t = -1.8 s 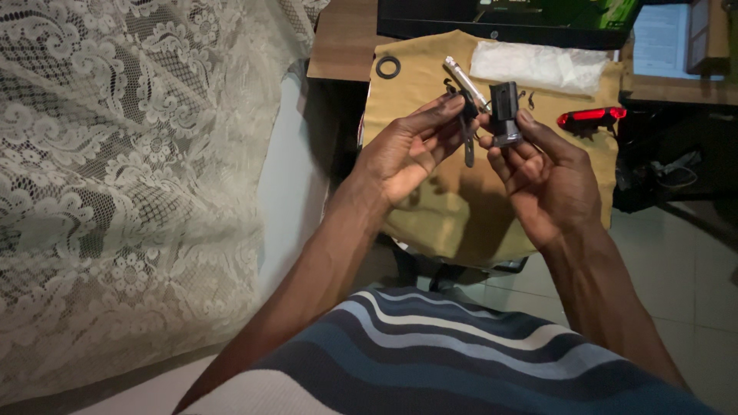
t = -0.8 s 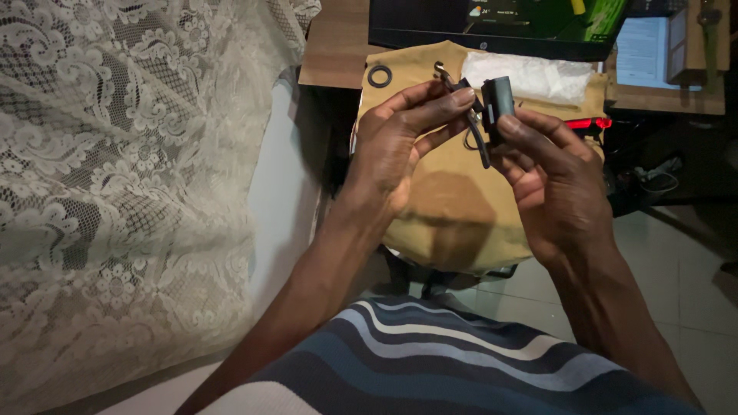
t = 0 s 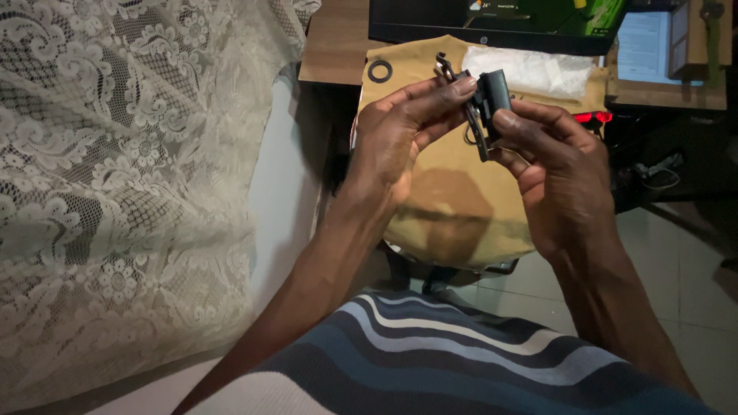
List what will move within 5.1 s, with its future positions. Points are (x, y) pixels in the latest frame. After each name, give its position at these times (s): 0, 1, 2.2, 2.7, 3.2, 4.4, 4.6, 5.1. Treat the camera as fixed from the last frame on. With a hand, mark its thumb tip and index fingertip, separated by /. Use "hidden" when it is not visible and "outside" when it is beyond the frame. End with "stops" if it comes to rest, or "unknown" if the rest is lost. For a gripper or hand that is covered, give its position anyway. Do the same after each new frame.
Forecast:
black bicycle headlight: (496, 101) (501, 96) (499, 105) (505, 96) (526, 91) (500, 94) (500, 98) (501, 101)
black rubber strap mount: (470, 107) (469, 84) (471, 110) (468, 89) (472, 70) (469, 76) (471, 81) (476, 90)
left hand: (461, 92)/(459, 85) (470, 104)/(461, 69) (468, 111)/(468, 98) (476, 119)/(458, 82) (453, 84)/(465, 70) (465, 84)/(463, 78) (470, 89)/(466, 82) (477, 97)/(480, 96)
right hand: (513, 119)/(511, 104) (513, 114)/(513, 100) (520, 114)/(495, 106) (522, 113)/(496, 89) (565, 89)/(508, 91) (510, 112)/(514, 99) (511, 115)/(515, 102) (512, 118)/(516, 108)

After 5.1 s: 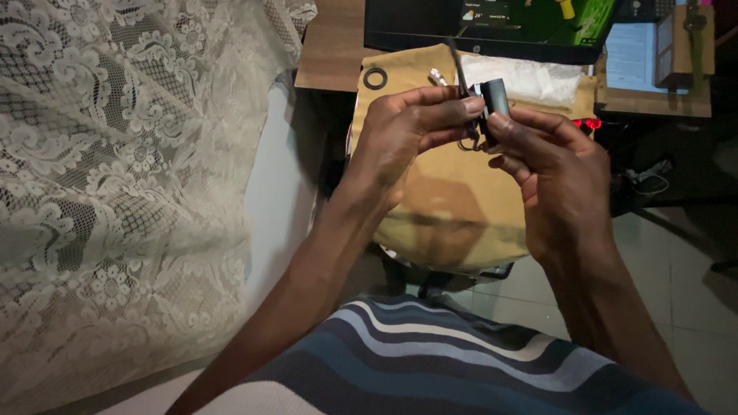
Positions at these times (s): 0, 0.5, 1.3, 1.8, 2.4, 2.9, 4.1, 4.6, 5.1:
black bicycle headlight: (495, 107) (485, 113) (476, 146) (471, 150) (466, 159) (464, 162) (471, 132) (461, 151) (468, 132)
black rubber strap mount: (470, 97) (462, 98) (460, 118) (461, 121) (459, 133) (461, 136) (451, 118) (447, 134) (450, 120)
left hand: (471, 104)/(474, 102) (461, 104)/(457, 92) (456, 125)/(457, 115) (452, 118)/(465, 117) (456, 123)/(459, 133) (457, 125)/(463, 133) (455, 114)/(458, 113) (444, 132)/(447, 133) (452, 126)/(451, 126)
right hand: (506, 124)/(509, 114) (508, 122)/(501, 118) (496, 142)/(472, 147) (494, 150)/(473, 136) (489, 158)/(470, 152) (486, 160)/(467, 153) (480, 135)/(468, 131) (475, 150)/(462, 151) (480, 134)/(464, 131)

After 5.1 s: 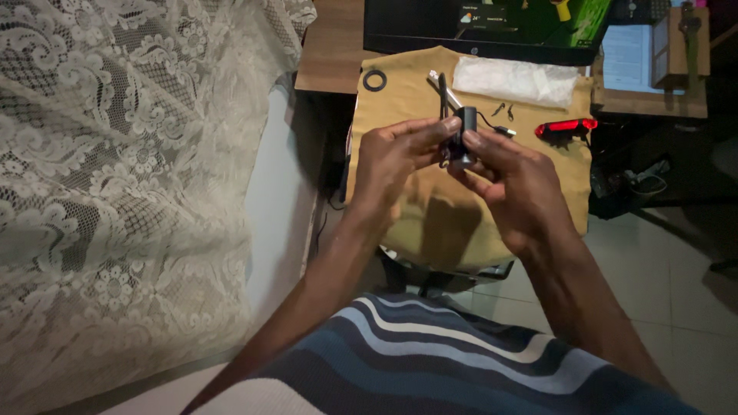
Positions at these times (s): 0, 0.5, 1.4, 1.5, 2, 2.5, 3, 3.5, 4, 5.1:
black bicycle headlight: (464, 134) (455, 96) (421, 120) (420, 126) (423, 139) (425, 143) (429, 145) (424, 146) (419, 147) (408, 139)
black rubber strap mount: (446, 122) (439, 101) (402, 120) (399, 124) (401, 140) (403, 143) (408, 135) (408, 145) (404, 146) (397, 133)
left hand: (448, 128)/(447, 128) (436, 102)/(443, 102) (404, 134)/(418, 131) (403, 140)/(412, 137) (414, 150)/(419, 149) (418, 152)/(420, 156) (414, 143)/(414, 147) (410, 143)/(407, 145) (402, 144)/(396, 141) (404, 127)/(401, 118)
right hand: (475, 137)/(460, 133) (461, 104)/(462, 95) (435, 149)/(459, 109) (434, 151)/(456, 114) (436, 157)/(439, 145) (440, 157)/(441, 151) (445, 155)/(443, 154) (434, 168)/(433, 160) (430, 171)/(424, 159) (502, 127)/(499, 112)

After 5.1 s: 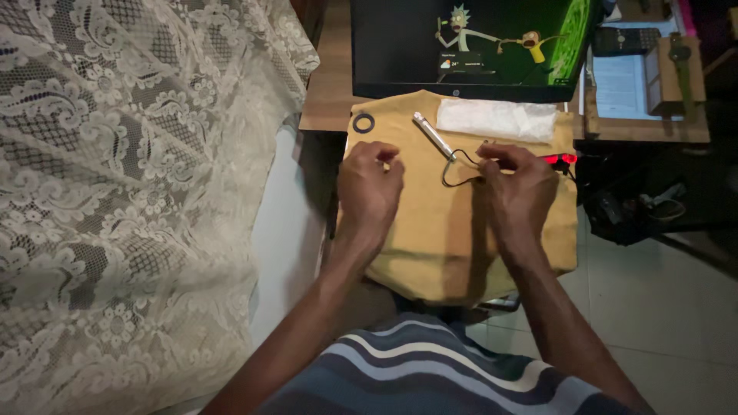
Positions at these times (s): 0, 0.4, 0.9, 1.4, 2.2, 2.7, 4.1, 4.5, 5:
short black USB cable: (449, 171) (461, 166) (459, 166) (465, 142) (456, 162) (452, 160) (447, 175) (455, 171) (460, 173)
left hand: (397, 164)/(393, 155) (447, 169)/(441, 177) (446, 175)/(434, 189) (458, 154)/(446, 141) (443, 160)/(445, 147) (454, 166)/(463, 163) (454, 151)/(462, 165) (464, 169)/(465, 176) (461, 171)/(470, 175)
right hand: (488, 161)/(485, 146) (482, 169)/(487, 149) (477, 171)/(482, 154) (488, 152)/(488, 141) (483, 168)/(480, 164) (465, 177)/(462, 171) (488, 176)/(488, 175) (481, 174)/(480, 173) (477, 169)/(483, 168)

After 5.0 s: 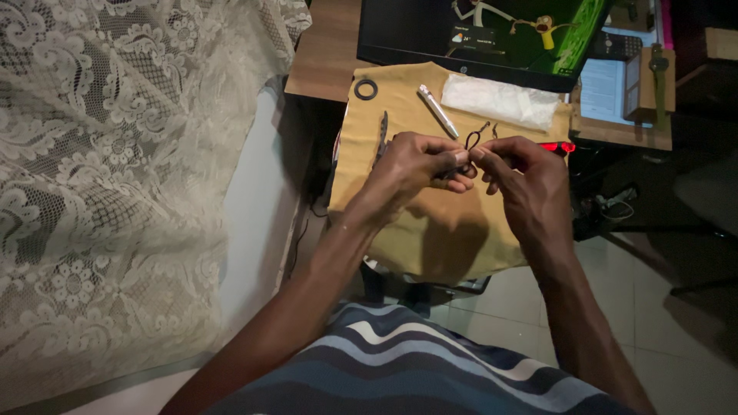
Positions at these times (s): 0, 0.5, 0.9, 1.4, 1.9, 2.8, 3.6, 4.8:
short black USB cable: (470, 151) (472, 153) (470, 167) (470, 165) (456, 168) (461, 170) (462, 180) (469, 184)
small black twist tie: (495, 130) (495, 130) (495, 130) (495, 130) (495, 130) (495, 130) (491, 133) (492, 148)
left hand: (458, 154)/(465, 160) (453, 160)/(462, 164) (463, 165)/(471, 171) (465, 169)/(467, 166) (467, 178)/(464, 166) (452, 171)/(452, 169) (451, 171)/(453, 146) (478, 141)/(477, 145)
right hand: (477, 153)/(481, 153) (488, 156)/(493, 139) (485, 157)/(481, 147) (490, 161)/(486, 152) (493, 161)/(487, 156) (468, 175)/(475, 168) (492, 144)/(493, 146) (502, 156)/(494, 160)

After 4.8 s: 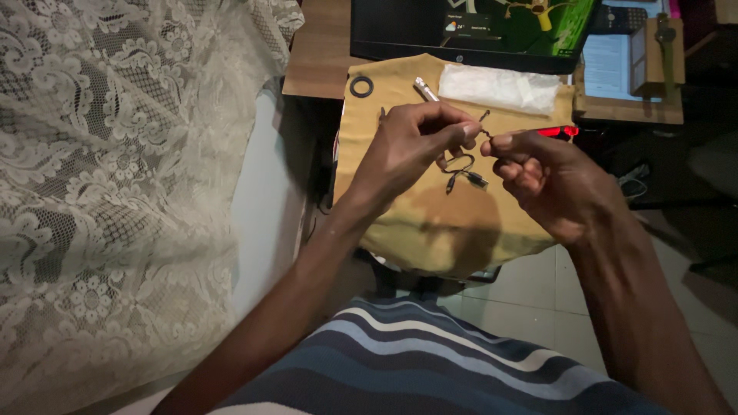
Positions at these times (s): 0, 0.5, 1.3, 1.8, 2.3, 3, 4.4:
small black twist tie: (487, 135) (483, 139) (474, 157) (473, 154) (469, 154) (478, 143) (476, 140)
left hand: (475, 128)/(476, 132) (473, 142)/(468, 143) (460, 150)/(464, 169) (469, 159)/(463, 152) (475, 161)/(455, 165) (452, 145)/(460, 129) (462, 133)/(469, 145)
right hand: (503, 142)/(496, 146) (503, 142)/(494, 143) (500, 157)/(492, 146) (493, 147)/(480, 147) (486, 160)/(477, 151) (503, 140)/(493, 134) (495, 141)/(488, 133)

